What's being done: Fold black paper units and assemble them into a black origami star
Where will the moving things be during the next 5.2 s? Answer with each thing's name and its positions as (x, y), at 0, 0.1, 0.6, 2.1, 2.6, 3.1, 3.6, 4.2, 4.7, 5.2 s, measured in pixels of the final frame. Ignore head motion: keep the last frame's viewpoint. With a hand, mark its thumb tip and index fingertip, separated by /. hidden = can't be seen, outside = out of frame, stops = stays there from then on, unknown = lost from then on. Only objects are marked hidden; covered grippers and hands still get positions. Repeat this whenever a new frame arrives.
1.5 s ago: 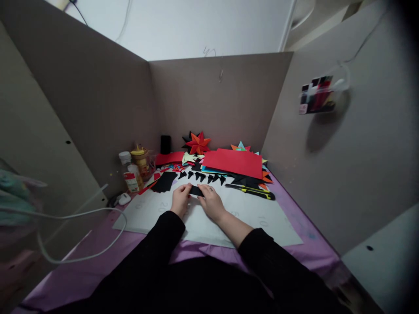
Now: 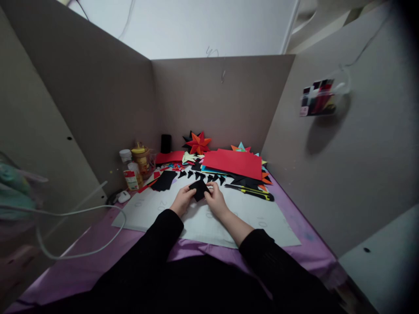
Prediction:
small black origami paper: (199, 190) (198, 190) (192, 196) (189, 201) (189, 201) (189, 200) (190, 201) (188, 198) stops
left hand: (199, 189)/(200, 185) (198, 190)/(198, 182) (193, 193)/(190, 184) (187, 217)/(191, 216) (188, 215)/(193, 212) (188, 215)/(193, 212) (188, 216)/(191, 214) (180, 205)/(183, 203) (185, 202)/(187, 203) (186, 203)/(185, 204)
right hand: (205, 193)/(205, 185) (205, 195)/(205, 183) (200, 202)/(193, 201) (196, 200)/(196, 203) (195, 200)/(196, 202) (195, 200)/(196, 202) (197, 201)/(199, 198) (198, 203)/(190, 203) (196, 208)/(189, 207) (195, 207)/(188, 207)

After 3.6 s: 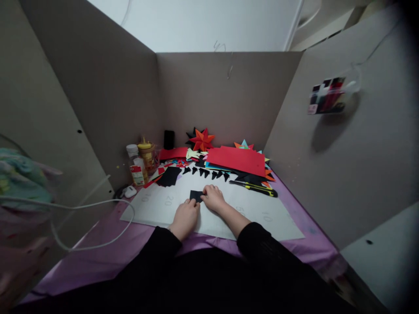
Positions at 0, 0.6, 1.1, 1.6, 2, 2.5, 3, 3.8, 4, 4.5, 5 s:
small black origami paper: (196, 196) (194, 193) (195, 194) (195, 193) (196, 193) (196, 193) (196, 193) (195, 192) (194, 193) (193, 194) (199, 179)
left hand: (196, 210)/(198, 208) (187, 200)/(190, 198) (192, 198)/(193, 198) (193, 198)/(192, 199) (193, 196)/(193, 198) (194, 196)/(192, 198) (194, 196)/(191, 198) (192, 195)/(191, 196) (188, 195)/(188, 193) (187, 195)/(188, 194) (199, 187)/(192, 181)
right hand: (202, 196)/(204, 193) (204, 198)/(196, 198) (202, 203)/(195, 202) (201, 202)/(195, 202) (203, 200)/(196, 200) (204, 202)/(195, 199) (200, 203)/(196, 202) (201, 203)/(193, 201) (200, 203)/(194, 202) (204, 200)/(195, 197) (209, 191)/(202, 184)

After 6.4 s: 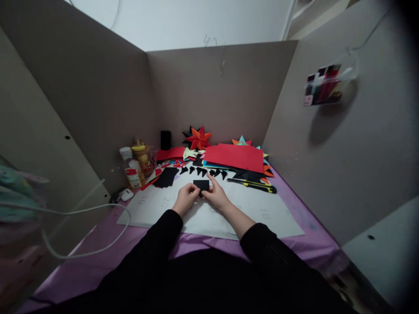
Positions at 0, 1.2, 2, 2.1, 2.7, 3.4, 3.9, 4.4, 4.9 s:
left hand: (199, 190)/(198, 192) (199, 188)/(192, 184) (195, 185)/(189, 180) (197, 186)/(191, 180) (205, 196)/(206, 188) (198, 188)/(199, 185) (195, 191)/(199, 187) (196, 187)/(197, 190) (197, 188)/(198, 190)
right hand: (203, 192)/(207, 175) (201, 193)/(205, 178) (201, 192)/(206, 180) (201, 192)/(205, 180) (207, 187)/(210, 179) (204, 189)/(205, 182) (205, 191)/(201, 184) (208, 194)/(199, 190) (203, 189)/(202, 193)

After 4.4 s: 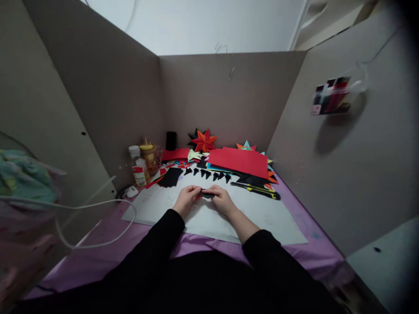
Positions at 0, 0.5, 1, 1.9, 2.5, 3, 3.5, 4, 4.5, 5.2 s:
small black origami paper: (207, 194) (205, 193) (206, 188) (208, 187) (205, 188) (205, 191) (198, 190) (196, 197) stops
left hand: (201, 188)/(202, 191) (202, 189)/(203, 191) (200, 186)/(198, 185) (203, 190)/(203, 184) (204, 189)/(203, 185) (201, 188)/(196, 187) (194, 198)/(197, 192) (194, 204)/(196, 204) (194, 203)/(195, 204) (193, 199)/(191, 203)
right hand: (212, 195)/(203, 191) (208, 191)/(207, 195) (210, 188)/(212, 183) (212, 185)/(211, 181) (210, 190)/(210, 185) (208, 191)/(211, 183) (200, 199)/(198, 199) (198, 203)/(197, 203) (199, 202)/(198, 204) (200, 196)/(200, 198)

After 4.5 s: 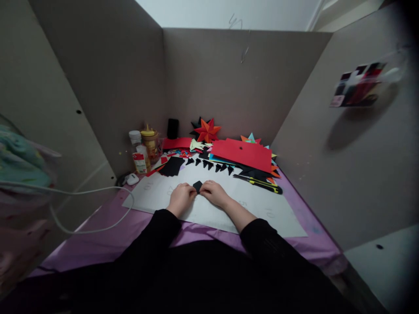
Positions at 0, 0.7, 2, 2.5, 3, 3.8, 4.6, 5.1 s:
right hand: (201, 192)/(200, 194) (202, 186)/(201, 188) (211, 191)/(205, 191) (203, 194)/(195, 191) (205, 194)/(198, 194) (203, 195)/(197, 195) (203, 200)/(199, 201) (203, 200)/(199, 202)

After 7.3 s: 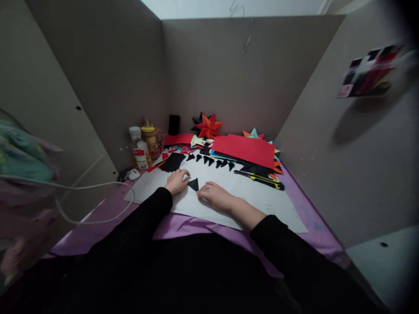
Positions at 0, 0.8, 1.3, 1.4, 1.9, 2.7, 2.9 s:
small black origami paper: (194, 184) (198, 169) (206, 165) (208, 164) (205, 167) stops
left hand: (188, 180)/(189, 177) (199, 170)/(192, 168) (200, 163)/(195, 163) (197, 162)/(194, 162) (208, 171)/(203, 166) (208, 172)/(206, 171) (208, 173)/(205, 169)
right hand: (203, 200)/(198, 199) (206, 172)/(207, 173) (211, 170)/(212, 175) (212, 170)/(214, 175) (210, 173)/(210, 175) stops

